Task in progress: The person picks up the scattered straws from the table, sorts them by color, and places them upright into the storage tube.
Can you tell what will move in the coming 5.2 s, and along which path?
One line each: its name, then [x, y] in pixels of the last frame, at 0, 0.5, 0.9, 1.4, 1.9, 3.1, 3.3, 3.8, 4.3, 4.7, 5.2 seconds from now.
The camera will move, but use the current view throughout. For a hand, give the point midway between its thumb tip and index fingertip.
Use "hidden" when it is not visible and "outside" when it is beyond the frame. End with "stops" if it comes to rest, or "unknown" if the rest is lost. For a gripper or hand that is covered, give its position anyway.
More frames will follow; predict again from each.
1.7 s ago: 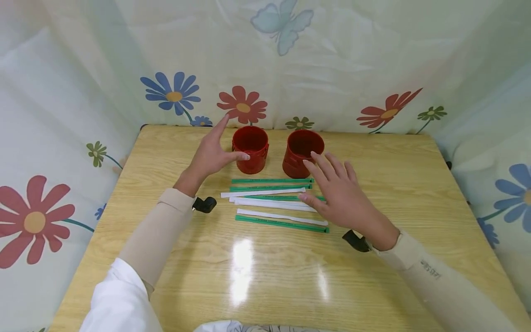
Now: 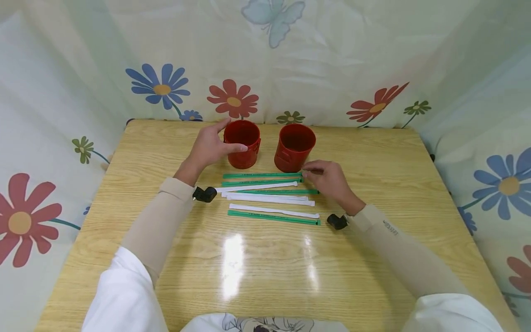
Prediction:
green wrapped straw: [262, 175] [262, 176] [263, 175] [264, 179] [271, 181] [290, 133] [290, 133] [280, 103] [267, 71] [251, 57] [239, 67]
right hand: [314, 172] [309, 174] [308, 177] [310, 179] [317, 185] [298, 176] [296, 171] [287, 153] [274, 129] [262, 118] [253, 119]

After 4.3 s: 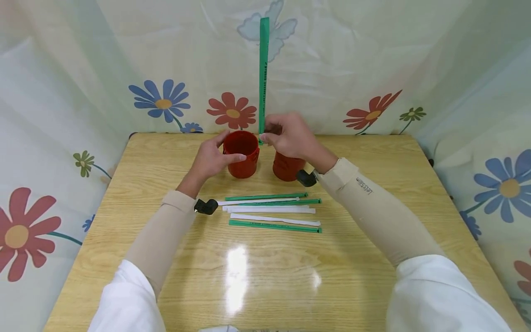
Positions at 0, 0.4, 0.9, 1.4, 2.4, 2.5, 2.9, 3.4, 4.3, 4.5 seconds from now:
green wrapped straw: [263, 82] [248, 69] [236, 78] [232, 89] [229, 99] [231, 100] [238, 129] stops
right hand: [272, 137] [259, 127] [251, 128] [251, 135] [249, 141] [250, 141] [252, 142] [260, 154] [296, 183] [301, 186]

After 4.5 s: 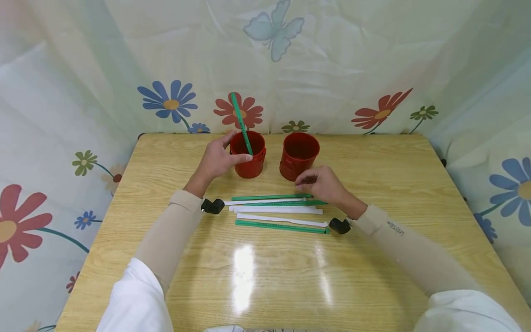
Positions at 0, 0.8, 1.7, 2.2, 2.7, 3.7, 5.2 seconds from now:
green wrapped straw: [272, 196] [273, 196] [269, 183] [267, 162] [266, 137] [250, 108] [247, 133]
right hand: [307, 187] [311, 198] [310, 195] [303, 186] [290, 172] [267, 144] [268, 143]

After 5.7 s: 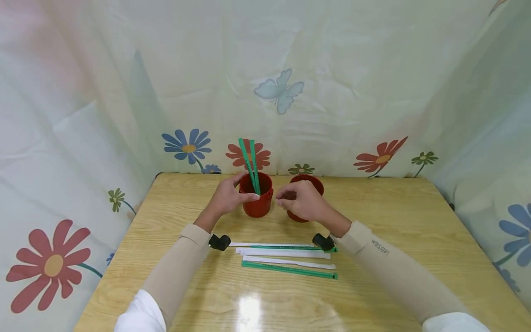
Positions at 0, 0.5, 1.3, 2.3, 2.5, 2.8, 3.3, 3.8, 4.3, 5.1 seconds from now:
green wrapped straw: [293, 247] [293, 247] [292, 247] [292, 246] [291, 246] [291, 247] [291, 225] [293, 196] [285, 169] [269, 135]
right hand: [288, 203] [316, 242] [332, 257] [335, 250] [336, 251] [337, 252] [333, 245] [317, 230] [301, 208] [278, 178]

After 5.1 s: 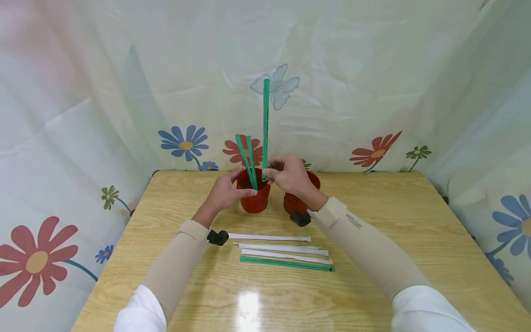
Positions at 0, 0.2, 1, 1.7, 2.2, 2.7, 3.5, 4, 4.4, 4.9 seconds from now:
green wrapped straw: [265, 130] [261, 130] [259, 139] [254, 166] stops
right hand: [275, 173] [272, 170] [271, 173] [271, 174] [274, 178] [280, 192] [307, 254] [314, 267] stops

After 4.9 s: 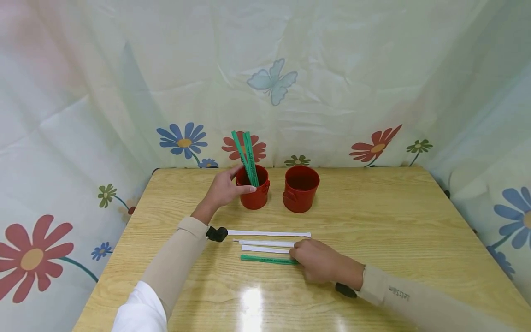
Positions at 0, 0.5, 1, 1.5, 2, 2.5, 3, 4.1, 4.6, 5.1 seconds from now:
green wrapped straw: [287, 262] [278, 240] [272, 172] [264, 149] [262, 137] [257, 142] [257, 148] [258, 160] stops
right hand: [312, 262] [304, 246] [289, 192] [279, 171] [274, 157] [270, 158] [270, 166] [280, 177] [296, 199] [307, 218]

